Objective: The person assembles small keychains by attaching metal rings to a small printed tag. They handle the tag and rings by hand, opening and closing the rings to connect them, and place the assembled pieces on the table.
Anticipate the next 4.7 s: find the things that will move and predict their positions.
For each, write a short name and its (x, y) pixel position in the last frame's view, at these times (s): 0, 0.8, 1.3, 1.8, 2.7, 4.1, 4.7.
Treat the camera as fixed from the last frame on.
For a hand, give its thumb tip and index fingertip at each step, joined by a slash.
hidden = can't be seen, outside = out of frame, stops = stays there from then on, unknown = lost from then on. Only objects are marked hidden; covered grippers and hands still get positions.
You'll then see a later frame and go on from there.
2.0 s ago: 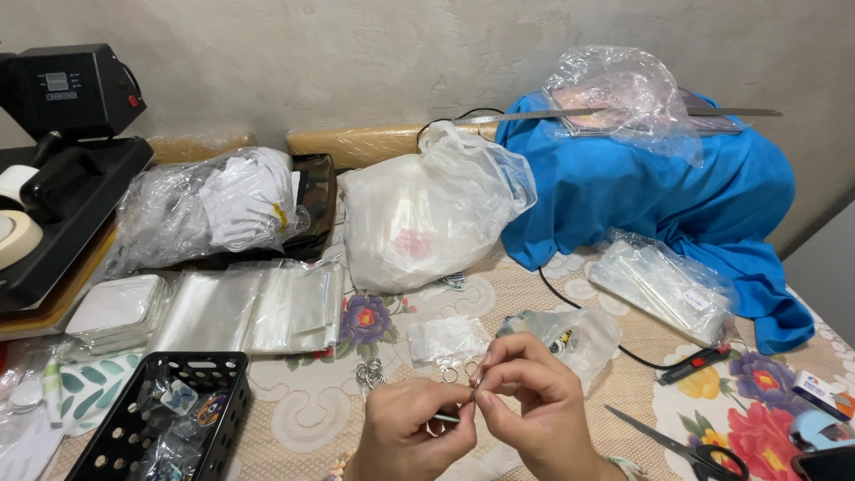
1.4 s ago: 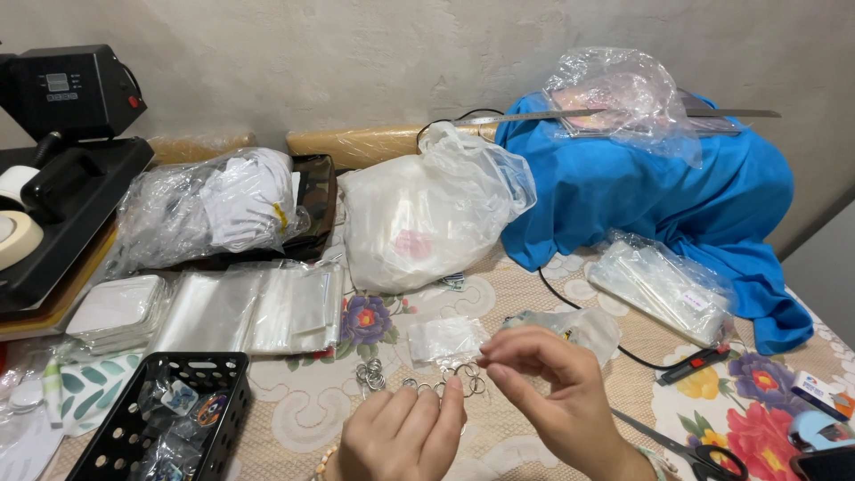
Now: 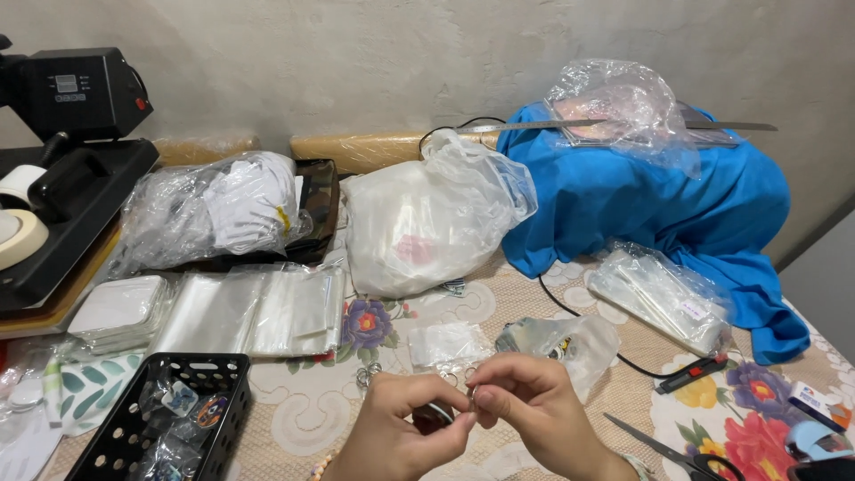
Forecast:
dark printed keychain tag: (433, 416) (458, 391) (462, 389) (461, 394) (477, 424) hidden hidden
left hand: (476, 415)/(474, 420) (464, 402)/(473, 397) (467, 399)/(473, 398) (469, 407)/(481, 395) (483, 439)/(471, 427) (466, 407)/(476, 408) (468, 416)/(483, 406)

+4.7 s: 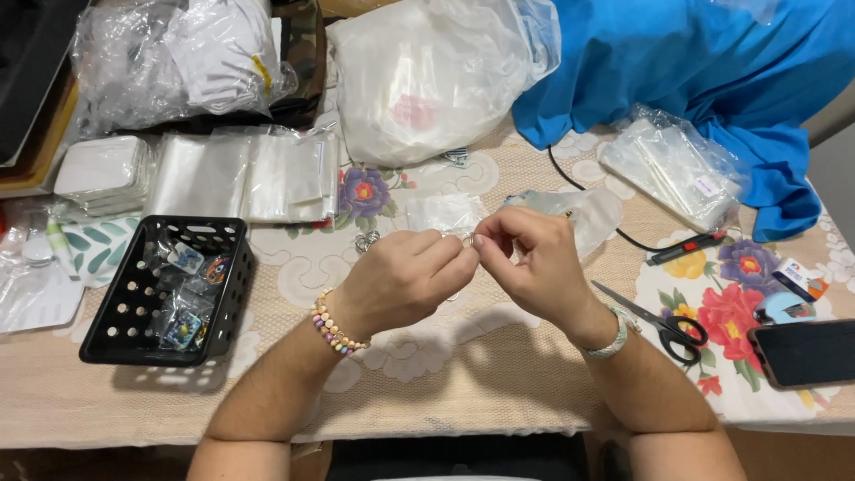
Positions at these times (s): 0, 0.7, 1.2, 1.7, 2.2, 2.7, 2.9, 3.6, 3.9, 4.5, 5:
dark printed keychain tag: hidden (511, 238) (506, 231) (498, 239) (495, 240) (491, 178) (505, 166) (529, 188) (530, 211) (532, 261) (485, 258)
small clear plastic sleeve: hidden hidden hidden hidden (409, 184) (439, 166) (447, 164) (461, 189) (471, 207) (480, 245) (477, 258)
left hand: (460, 261)/(476, 253) (373, 250)/(367, 231) (449, 216)/(445, 185) (435, 202)/(425, 176) (424, 183)/(420, 169) (435, 170)/(416, 140) (435, 165)/(429, 155) (448, 202)/(447, 194) (460, 215)/(459, 204) (476, 254)/(478, 238) (478, 265)/(491, 246)
right hand: (475, 235)/(479, 248) (508, 190)/(500, 218) (479, 224)/(494, 228) (468, 234)/(482, 235) (465, 234)/(483, 231) (448, 169)/(457, 160) (457, 154)/(463, 150) (508, 194)/(498, 156) (537, 211)/(519, 209) (545, 286)/(572, 284) (507, 277)/(506, 270)

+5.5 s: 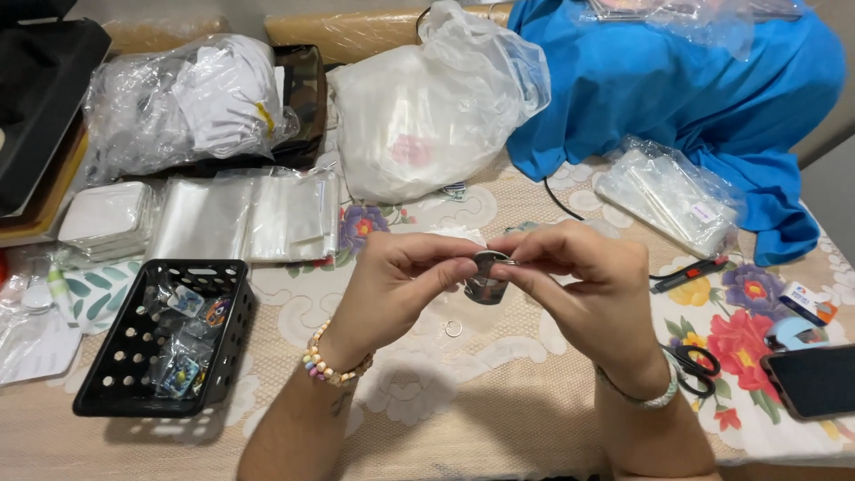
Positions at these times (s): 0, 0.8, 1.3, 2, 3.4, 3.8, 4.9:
dark printed keychain tag: (486, 277) (471, 273) (457, 275) (472, 281) (172, 344) (200, 361) (200, 361)
small clear plastic sleeve: (486, 270) (478, 265) (467, 265) (474, 270) (165, 334) (186, 354) (186, 354)
left hand: (474, 268)/(480, 254) (481, 254)/(491, 236) (470, 240)/(481, 231) (461, 242)/(470, 234) (131, 310)/(143, 304) (130, 306)/(127, 345) (427, 323)/(423, 322)
right hand: (498, 274)/(515, 267) (492, 251)/(502, 257) (489, 249)/(480, 249) (499, 242)/(494, 220) (525, 374)/(497, 355) outside (540, 268)/(548, 261)

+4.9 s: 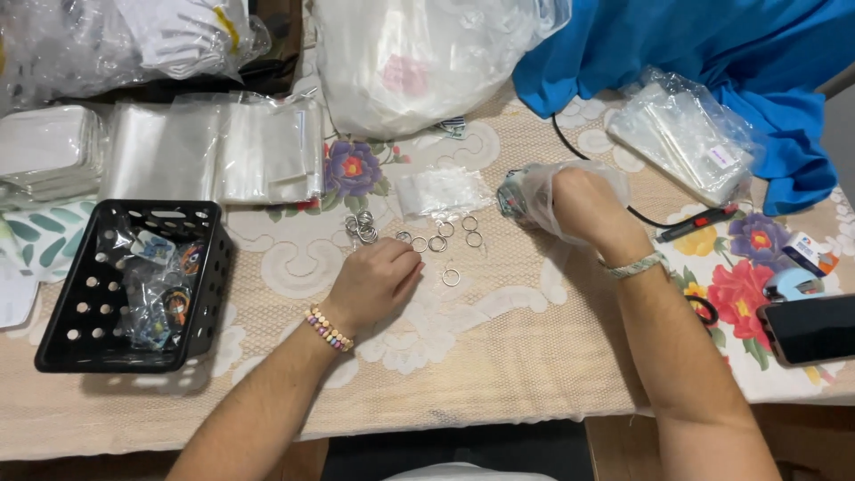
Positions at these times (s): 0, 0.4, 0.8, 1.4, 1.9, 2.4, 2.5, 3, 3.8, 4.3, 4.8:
round dark red and yellow printed tag: hidden hidden (444, 224) (406, 221) (377, 220) (408, 241) (415, 245) (416, 247) stops
left hand: (420, 267)/(416, 266) (416, 269)/(414, 267) (442, 248)/(439, 218) (399, 223)/(406, 214) (383, 219)/(384, 212) (408, 240)/(420, 235) (414, 244)/(427, 237) (415, 246)/(429, 242) (428, 255)/(434, 247) (423, 258)/(431, 249) (421, 261)/(424, 258)
right hand: (541, 210)/(550, 203) (550, 185)/(549, 171) (451, 219)/(456, 203) (432, 235)/(426, 220) (417, 251)/(421, 241) (435, 240)/(432, 231) (436, 240)/(431, 232) (431, 244)/(428, 237) (435, 245)/(432, 240) (434, 244)/(431, 245) (434, 246)/(430, 248)

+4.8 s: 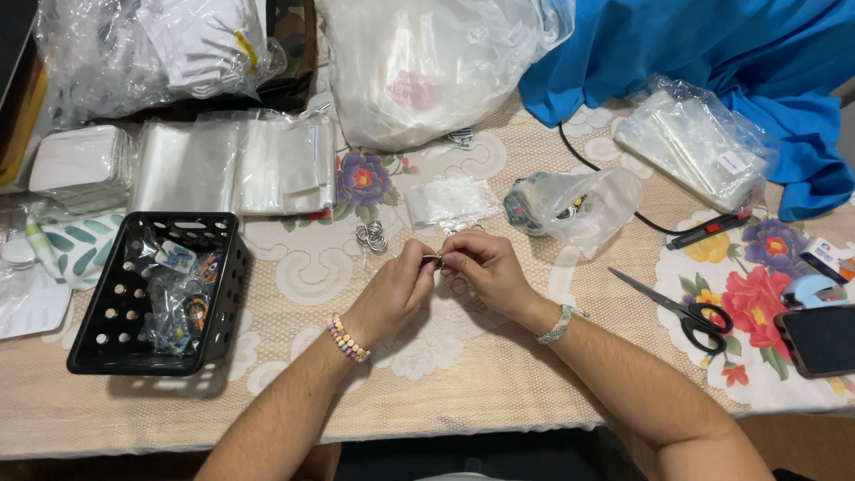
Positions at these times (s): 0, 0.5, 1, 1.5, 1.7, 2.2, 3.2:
round dark red and yellow printed tag: (430, 258) (428, 270) (421, 265) (430, 260) (423, 259) (421, 257) (463, 244)
metal key ring: (440, 261) (436, 270) (436, 272) (442, 260) (441, 264) (438, 264) (465, 225)
left hand: (432, 267)/(435, 264) (431, 279)/(425, 275) (433, 264)/(435, 262) (438, 261)/(440, 255) (440, 262)/(437, 250) (438, 260)/(437, 252) (425, 233)/(431, 230)
right hand: (445, 252)/(440, 254) (439, 258)/(436, 260) (437, 266)/(433, 257) (441, 257)/(438, 252) (442, 257)/(439, 251) (442, 257)/(442, 253) (471, 220)/(463, 221)

